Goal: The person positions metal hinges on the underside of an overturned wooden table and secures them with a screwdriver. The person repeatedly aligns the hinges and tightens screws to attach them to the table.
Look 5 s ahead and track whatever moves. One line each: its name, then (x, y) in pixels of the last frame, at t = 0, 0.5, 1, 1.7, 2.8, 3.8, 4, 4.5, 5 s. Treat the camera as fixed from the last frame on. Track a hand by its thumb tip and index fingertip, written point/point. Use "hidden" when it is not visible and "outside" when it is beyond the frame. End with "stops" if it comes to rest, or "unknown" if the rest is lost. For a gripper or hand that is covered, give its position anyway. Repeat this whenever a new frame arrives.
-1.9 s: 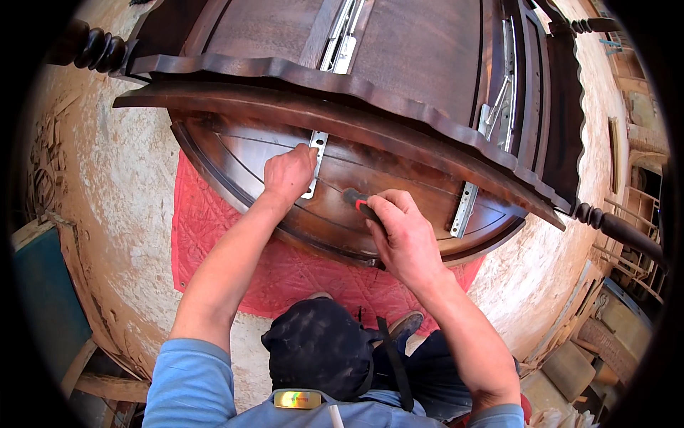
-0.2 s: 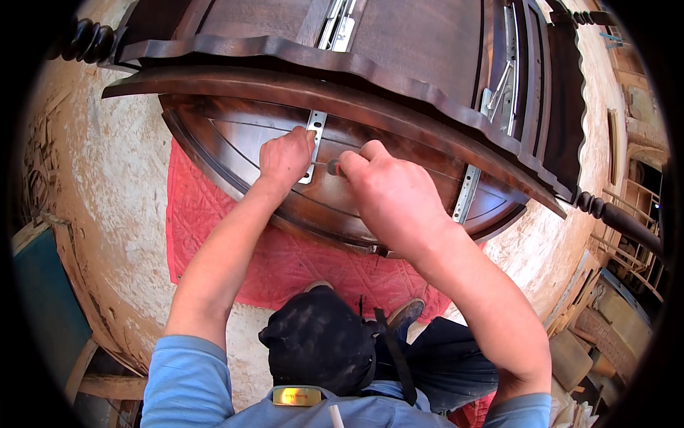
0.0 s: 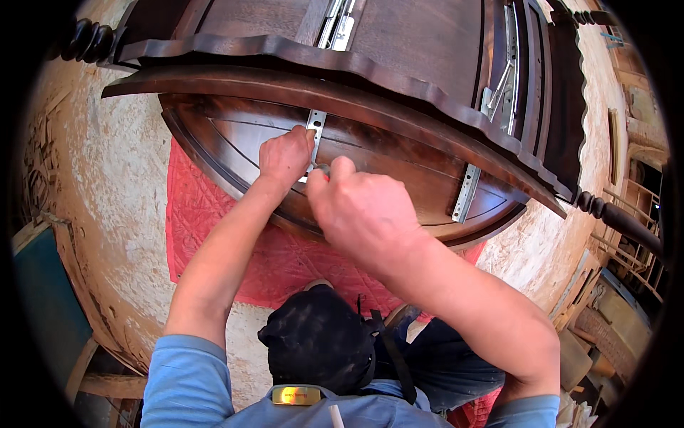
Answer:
red and black screwdriver: (321, 170) hidden hidden (303, 170) hidden (307, 167) (307, 169) (306, 175) (295, 171)
right hand: (338, 196)/(340, 192) (321, 190)/(323, 184) (332, 178)/(333, 170) (326, 183)/(334, 175) (327, 187)/(330, 178) (323, 199)/(325, 194) (311, 208)/(314, 201) (300, 218)/(302, 211) (316, 197)/(321, 190)

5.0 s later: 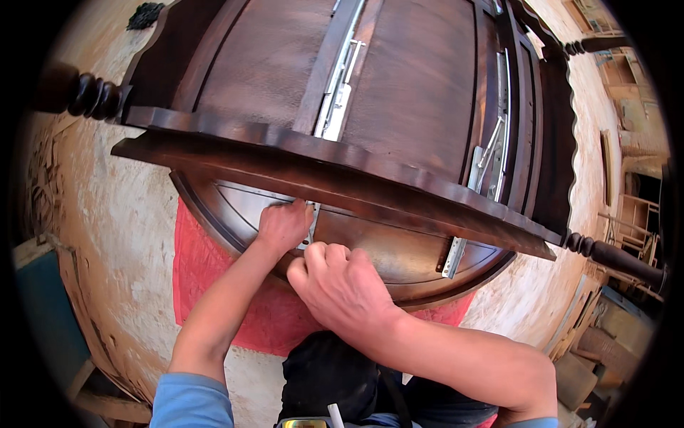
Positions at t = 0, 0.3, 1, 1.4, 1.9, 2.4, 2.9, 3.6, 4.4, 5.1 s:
red and black screwdriver: (298, 253) (314, 248) (315, 243) (325, 244) (318, 242) (312, 249) (322, 249) (328, 241) (336, 237) (343, 237)
left hand: (310, 208)/(298, 213) (315, 206)/(303, 211) (317, 206)/(306, 211) (315, 204)/(306, 211) (315, 204)/(308, 211) (315, 196)/(309, 205) (317, 198)/(309, 200) (318, 200)/(309, 202) (339, 247)/(332, 222) (348, 242)/(339, 224)
right hand: (317, 276)/(321, 270) (319, 266)/(334, 259) (336, 255)/(341, 242) (330, 247)/(350, 245) (325, 253)/(342, 238) (329, 260)/(344, 250) (352, 264)/(339, 245) (337, 253)/(350, 236) (329, 237)/(355, 234) (339, 252)/(349, 235)

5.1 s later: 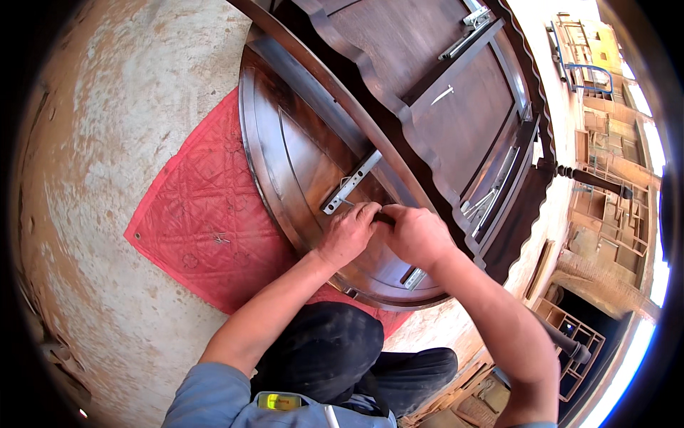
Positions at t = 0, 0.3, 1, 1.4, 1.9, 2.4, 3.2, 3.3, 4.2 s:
red and black screwdriver: (379, 216) (377, 216) (369, 215) (377, 215) (374, 216) (379, 220) (366, 215) (364, 216) (373, 218)
left hand: (372, 223)/(376, 205) (372, 226)/(374, 206) (369, 225)/(372, 205) (375, 223)/(377, 203) (369, 222)/(372, 203) (369, 224)/(374, 204) (280, 178)/(270, 154) (280, 178)/(269, 154) (282, 179)/(273, 159)
right hand: (382, 225)/(388, 216) (382, 226)/(384, 227) (387, 226)/(385, 215) (382, 222)/(387, 213) (385, 227)/(389, 220) (385, 229)/(387, 221) (385, 235)/(378, 219) (380, 236)/(376, 221) (381, 217)/(380, 227)

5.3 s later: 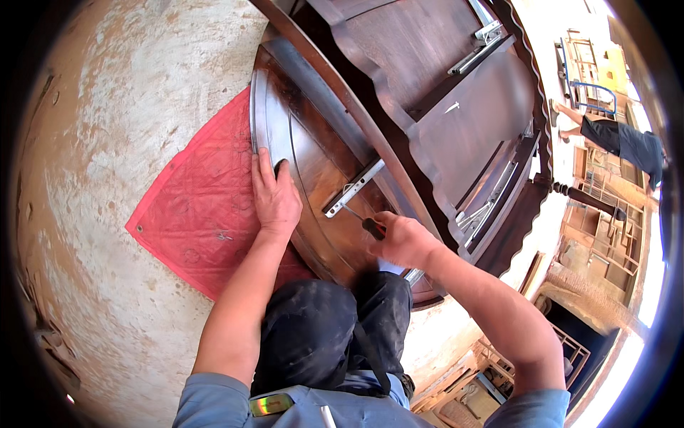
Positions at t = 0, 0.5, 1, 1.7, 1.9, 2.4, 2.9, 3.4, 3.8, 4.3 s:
left hand: (286, 178)/(281, 161) (305, 190)/(300, 173) (320, 211)/(315, 211) (320, 214)/(316, 217) (321, 217)/(316, 220) (323, 213)/(318, 216) (320, 218)/(317, 220) (321, 216)/(317, 218) (320, 217)/(315, 220) (319, 210)/(311, 212)
right hand: (375, 236)/(373, 221) (368, 237)/(372, 230) (372, 236)/(373, 229) (372, 250)/(372, 246) (368, 240)/(367, 236) (378, 245)/(375, 228) (374, 244)/(371, 229) (376, 248)/(370, 227) (370, 246)/(364, 230) (361, 244)/(358, 244)

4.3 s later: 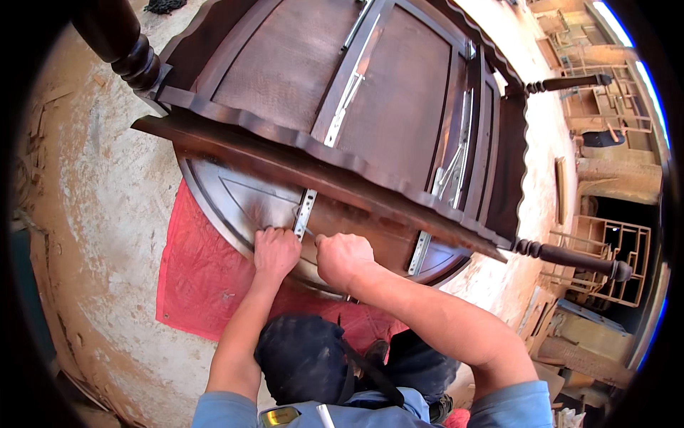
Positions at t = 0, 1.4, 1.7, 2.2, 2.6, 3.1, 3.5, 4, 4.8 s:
red and black screwdriver: (318, 239) (408, 306) (408, 305) (408, 311) (416, 321) (458, 295) (523, 279) (502, 289) (394, 264)
left hand: (293, 238)/(288, 243) (207, 297)/(204, 292) (223, 291)/(219, 289) (211, 296)/(208, 293) (205, 248)/(202, 247) (328, 241)/(327, 234) (379, 303)/(375, 303) (376, 289)/(374, 289) (450, 307)/(457, 303)
right hand: (326, 255)/(329, 255) (419, 324)/(417, 305) (419, 326)/(418, 307) (420, 334)/(418, 314) (429, 343)/(425, 322) (462, 328)/(458, 303) (514, 298)/(512, 283) (490, 296)/(492, 294) (397, 268)/(399, 267)

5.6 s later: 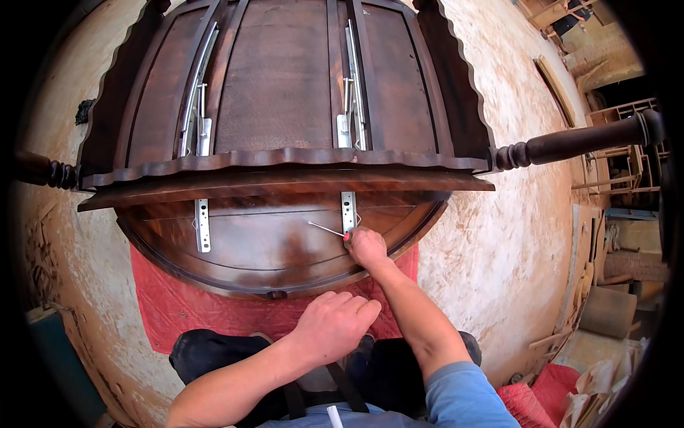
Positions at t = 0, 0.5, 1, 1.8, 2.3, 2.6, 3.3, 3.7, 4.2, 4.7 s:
red and black screwdriver: (345, 236) (338, 272) (332, 272) (328, 270) (334, 273) (380, 255) (369, 241) (368, 223) (385, 227) (357, 216)
left hand: (364, 318)/(368, 312) (373, 324)/(377, 318) (374, 322)/(376, 316) (350, 283)/(349, 276) (306, 224)/(309, 219) (307, 223)/(310, 216) (302, 237)/(307, 233) (305, 242)/(309, 236) (300, 240)/(305, 233) (299, 241)/(305, 233)
right hand: (348, 240)/(352, 237) (348, 263)/(349, 254) (338, 274)/(345, 255) (341, 272)/(348, 256) (340, 277)/(346, 262) (364, 254)/(368, 248) (354, 238)/(352, 240) (353, 222)/(354, 227) (375, 219)/(375, 236) (353, 222)/(361, 226)

